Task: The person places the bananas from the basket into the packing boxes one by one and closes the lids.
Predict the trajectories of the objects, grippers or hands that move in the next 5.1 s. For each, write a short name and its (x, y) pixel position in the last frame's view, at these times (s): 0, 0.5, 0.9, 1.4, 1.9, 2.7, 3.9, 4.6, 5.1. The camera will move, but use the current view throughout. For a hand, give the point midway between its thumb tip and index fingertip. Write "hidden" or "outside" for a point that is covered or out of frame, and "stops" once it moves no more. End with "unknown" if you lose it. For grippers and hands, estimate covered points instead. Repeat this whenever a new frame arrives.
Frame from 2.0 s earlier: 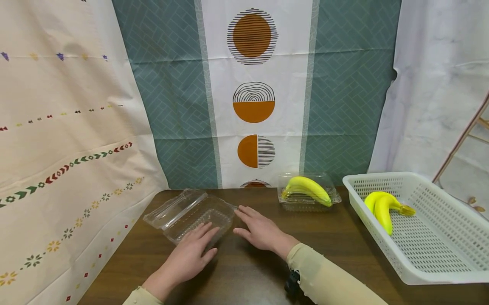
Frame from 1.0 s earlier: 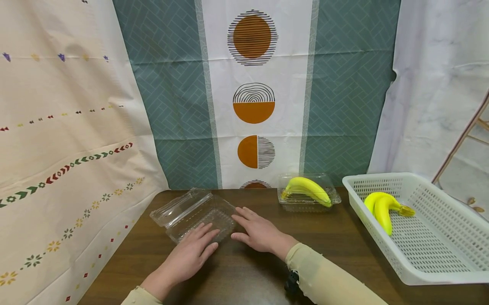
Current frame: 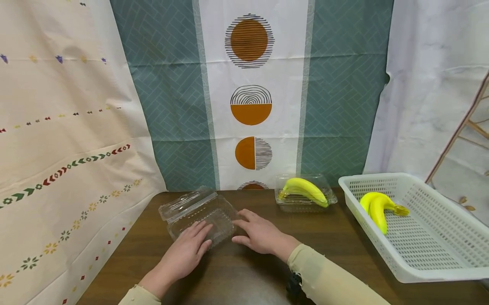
clear plastic clamshell box: (199, 217) (203, 218) (207, 220) (214, 221) (221, 220) (233, 219) (243, 219) stops
left hand: (209, 235) (210, 237) (212, 238) (213, 239) (218, 238) (229, 237) (230, 235) (222, 230) (218, 231)
right hand: (230, 231) (232, 236) (235, 240) (240, 244) (246, 247) (256, 249) (262, 252) stops

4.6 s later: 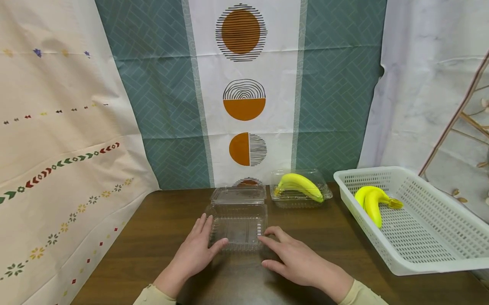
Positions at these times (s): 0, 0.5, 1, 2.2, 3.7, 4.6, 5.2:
right hand: (257, 250) (259, 249) (259, 248) (262, 239) (283, 216) (308, 210) (317, 208)

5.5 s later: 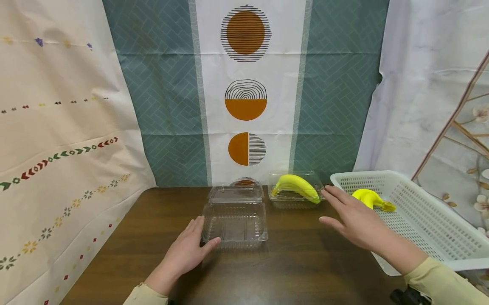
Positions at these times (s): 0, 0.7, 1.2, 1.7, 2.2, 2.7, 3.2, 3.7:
right hand: (319, 206) (327, 203) (335, 198) (344, 195) (355, 190) (357, 186) (360, 181) (363, 181)

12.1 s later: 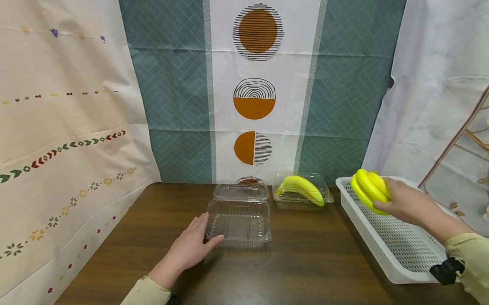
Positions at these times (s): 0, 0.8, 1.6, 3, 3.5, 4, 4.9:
bunch of yellow bananas: (374, 192) (356, 189) (336, 190) (300, 196) (287, 199) (276, 201) (256, 205)
right hand: (378, 194) (357, 191) (338, 192) (302, 197) (289, 200) (279, 203) (259, 207)

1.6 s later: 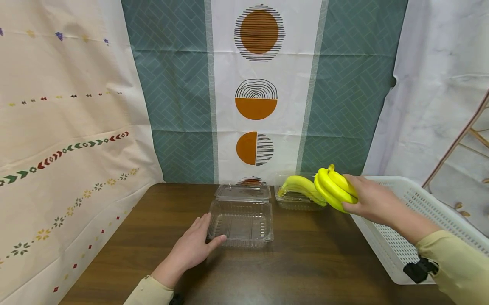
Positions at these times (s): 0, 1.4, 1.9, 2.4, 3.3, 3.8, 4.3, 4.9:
bunch of yellow bananas: (338, 190) (302, 196) (289, 199) (278, 201) (258, 205) (245, 209) (238, 214) (234, 218)
right hand: (340, 192) (304, 197) (291, 200) (281, 203) (260, 207) (248, 209) (239, 213) (235, 217)

